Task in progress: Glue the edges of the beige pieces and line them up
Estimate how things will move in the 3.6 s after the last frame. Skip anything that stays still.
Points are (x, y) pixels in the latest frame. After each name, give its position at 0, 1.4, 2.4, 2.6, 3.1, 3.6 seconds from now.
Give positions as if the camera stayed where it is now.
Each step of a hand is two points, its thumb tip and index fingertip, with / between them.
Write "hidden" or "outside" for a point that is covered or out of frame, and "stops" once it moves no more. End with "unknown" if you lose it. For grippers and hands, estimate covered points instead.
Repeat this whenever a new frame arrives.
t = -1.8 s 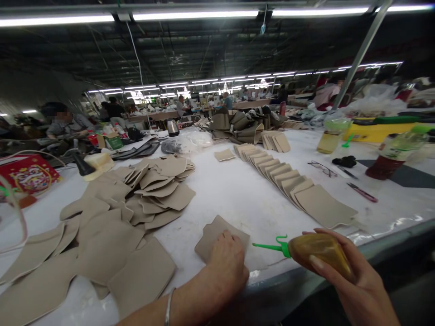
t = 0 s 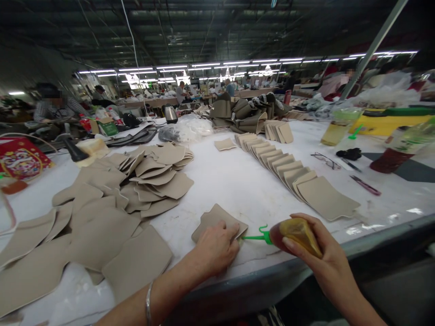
amber glue bottle with green nozzle: (294, 236) (287, 263) (288, 254) (292, 242) (292, 238) (290, 234)
left hand: (235, 240)/(241, 232) (232, 235)/(238, 225) stops
right hand: (287, 237)/(294, 220) (284, 263)/(287, 239) (285, 255)/(287, 232) (287, 243)/(293, 224) (285, 237)/(293, 221) (286, 234)/(290, 218)

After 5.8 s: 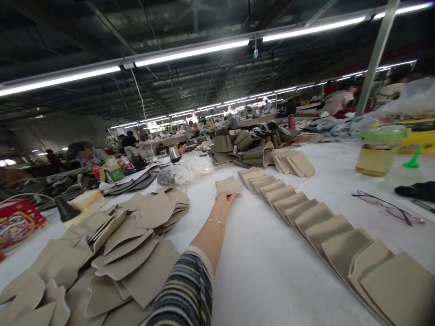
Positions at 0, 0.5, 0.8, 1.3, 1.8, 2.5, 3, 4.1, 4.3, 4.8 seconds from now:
beige fabric piece: hidden (169, 199) (176, 235) outside outside outside outside outside outside outside
left hand: (229, 182)/(230, 184) (178, 211)/(173, 203) unknown

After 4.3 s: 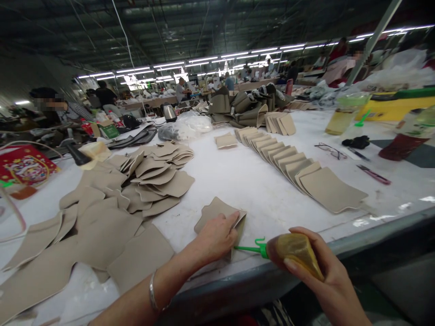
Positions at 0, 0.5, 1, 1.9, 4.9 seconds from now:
amber glue bottle with green nozzle: (291, 253) (292, 243) (291, 245) (291, 241) (337, 232)
beige fabric piece: (220, 222) (220, 222) (220, 222) (220, 222) (230, 147)
left hand: (231, 229)/(240, 216) (233, 228)/(241, 218) (232, 229)/(241, 218) (232, 229)/(240, 215) (242, 230)/(237, 223)
right hand: (286, 258)/(292, 235) (288, 248)/(296, 227) (287, 249)/(292, 225) (286, 243)/(291, 226) (357, 223)/(332, 215)

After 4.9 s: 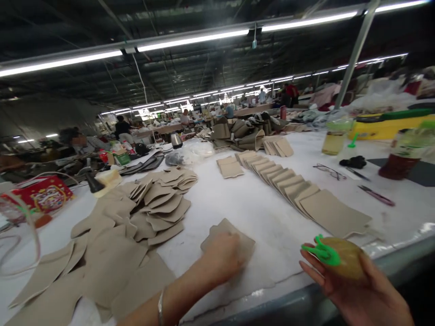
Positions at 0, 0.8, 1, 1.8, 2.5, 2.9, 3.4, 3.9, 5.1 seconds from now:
amber glue bottle with green nozzle: (340, 260) (337, 260) (328, 251) (277, 240) (280, 247) (283, 254) (283, 272) (284, 262) (287, 250)
beige fabric piece: (228, 243) (220, 239) (223, 239) (219, 238) stops
left hand: (245, 259)/(241, 250) (234, 253)/(235, 250) (229, 244)/(233, 249) (232, 248)/(240, 242) (233, 251)/(240, 239) (231, 251)/(238, 244) (231, 251)/(238, 242) (231, 250)/(239, 242) (232, 250)/(240, 238)
right hand: (356, 250)/(333, 241) (343, 254)/(331, 240) (323, 248)/(324, 228) (267, 242)/(274, 221) (273, 244)/(278, 228) (277, 257)/(280, 236) (280, 271)/(281, 246) (279, 265)/(282, 243) (281, 249)/(286, 232)

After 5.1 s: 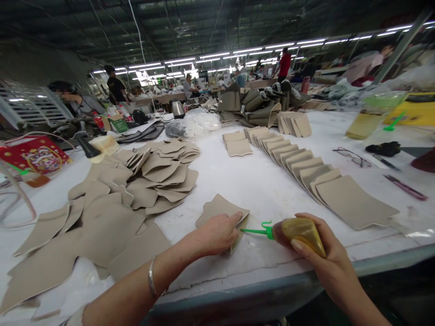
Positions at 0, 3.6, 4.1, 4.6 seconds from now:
amber glue bottle with green nozzle: (298, 235) hidden hidden (365, 252)
beige fabric piece: (222, 218) (243, 149) stops
beige fabric piece: hidden hidden (186, 180) (237, 244)
left hand: (234, 229)/(243, 217) (234, 166)/(234, 151) (187, 189)/(190, 188) (253, 248)/(248, 237)

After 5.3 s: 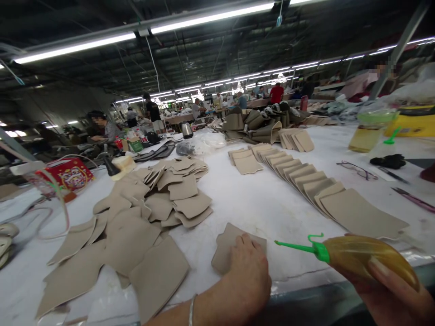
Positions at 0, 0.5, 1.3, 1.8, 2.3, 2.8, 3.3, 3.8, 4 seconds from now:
amber glue bottle with green nozzle: hidden hidden (326, 260) (319, 257) (317, 254) (316, 268) (319, 275) (319, 295) (318, 296)
left hand: (260, 271)/(256, 250) (259, 267)/(255, 253) (255, 250)/(258, 244) (253, 251)/(261, 248) (255, 255)/(262, 255) (253, 252)/(259, 254) stops

